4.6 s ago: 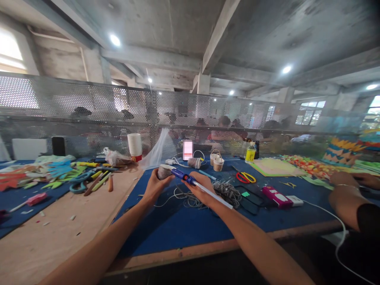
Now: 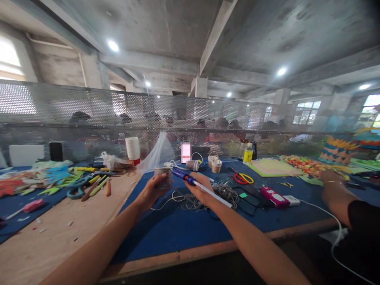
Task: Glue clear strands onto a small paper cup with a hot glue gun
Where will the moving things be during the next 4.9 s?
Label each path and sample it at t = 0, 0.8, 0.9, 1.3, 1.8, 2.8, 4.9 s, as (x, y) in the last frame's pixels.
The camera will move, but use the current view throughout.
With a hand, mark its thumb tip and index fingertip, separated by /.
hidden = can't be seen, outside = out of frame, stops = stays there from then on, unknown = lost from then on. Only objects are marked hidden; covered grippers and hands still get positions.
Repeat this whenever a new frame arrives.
twine-wrapped paper cup: (163, 177) (165, 177) (166, 178) (167, 180) (165, 177) (170, 182) hidden
blue hot glue gun: (185, 177) (198, 174) (197, 176) (193, 178) (197, 178) (197, 178) hidden
gray twine: (191, 203) (191, 203) (191, 203) (191, 203) (179, 200) (183, 198) (185, 199)
left hand: (167, 175)/(169, 174) (166, 175)/(170, 173) (167, 175)/(171, 174) (171, 177)/(172, 175) (173, 177)/(169, 175) (177, 183)/(174, 180) unknown
right hand: (186, 181)/(189, 185) (200, 180)/(203, 175) (201, 181)/(203, 176) (196, 179)/(196, 175) (169, 185)/(171, 184) (175, 177)/(176, 179) (180, 175)/(179, 176)

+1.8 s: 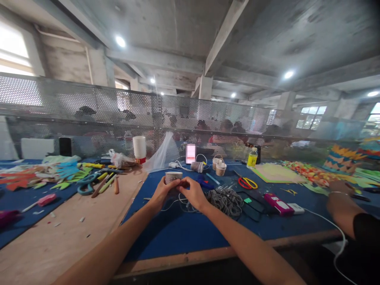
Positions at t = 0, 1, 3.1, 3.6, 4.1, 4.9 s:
twine-wrapped paper cup: (173, 179) (177, 184) hidden (180, 189) stops
right hand: (177, 187)/(179, 186) (183, 180)/(184, 181) (188, 178)/(187, 179) stops

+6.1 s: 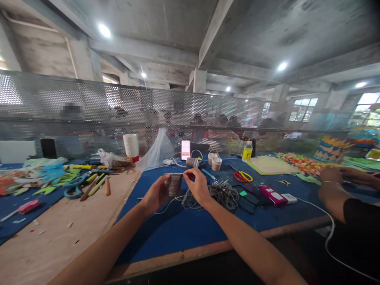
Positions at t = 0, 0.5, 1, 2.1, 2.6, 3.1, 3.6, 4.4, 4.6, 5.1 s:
right hand: (185, 174)/(184, 176) (185, 175)/(184, 176) (186, 175)/(183, 176) (178, 179)/(182, 173) (179, 178)/(182, 172) (178, 179)/(182, 172) (179, 181)/(183, 173) (185, 172)/(185, 170) (195, 169)/(194, 169) (200, 182)/(201, 178)

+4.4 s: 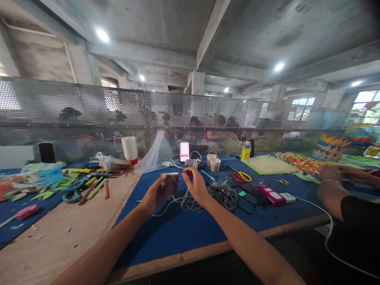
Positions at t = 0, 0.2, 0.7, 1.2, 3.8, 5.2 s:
twine-wrapped paper cup: (171, 184) (171, 184) (170, 184) (169, 183) (163, 179) (164, 179)
blue hot glue gun: (197, 180) (197, 180) (195, 179) (195, 166) (187, 179) (189, 179)
right hand: (183, 174)/(184, 172) (193, 171)/(193, 171) (199, 183)/(200, 179) (200, 172)/(200, 165) (181, 186)/(189, 189) (182, 186)/(187, 188)

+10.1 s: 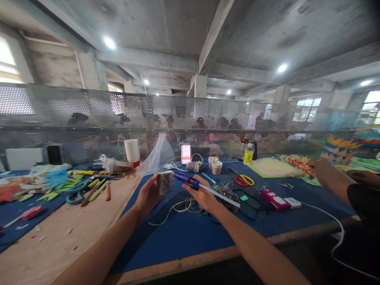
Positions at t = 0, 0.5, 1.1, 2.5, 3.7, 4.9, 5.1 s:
blue hot glue gun: (188, 181) (200, 170) (206, 174) (208, 181) stops
left hand: (161, 175)/(170, 174) (158, 174)/(168, 175) (159, 175)/(170, 175) (164, 177)/(174, 177) (164, 178)/(174, 178) stops
right hand: (185, 184)/(190, 188) (199, 175)/(201, 171) (208, 180)/(211, 174) (178, 177)/(179, 179) stops

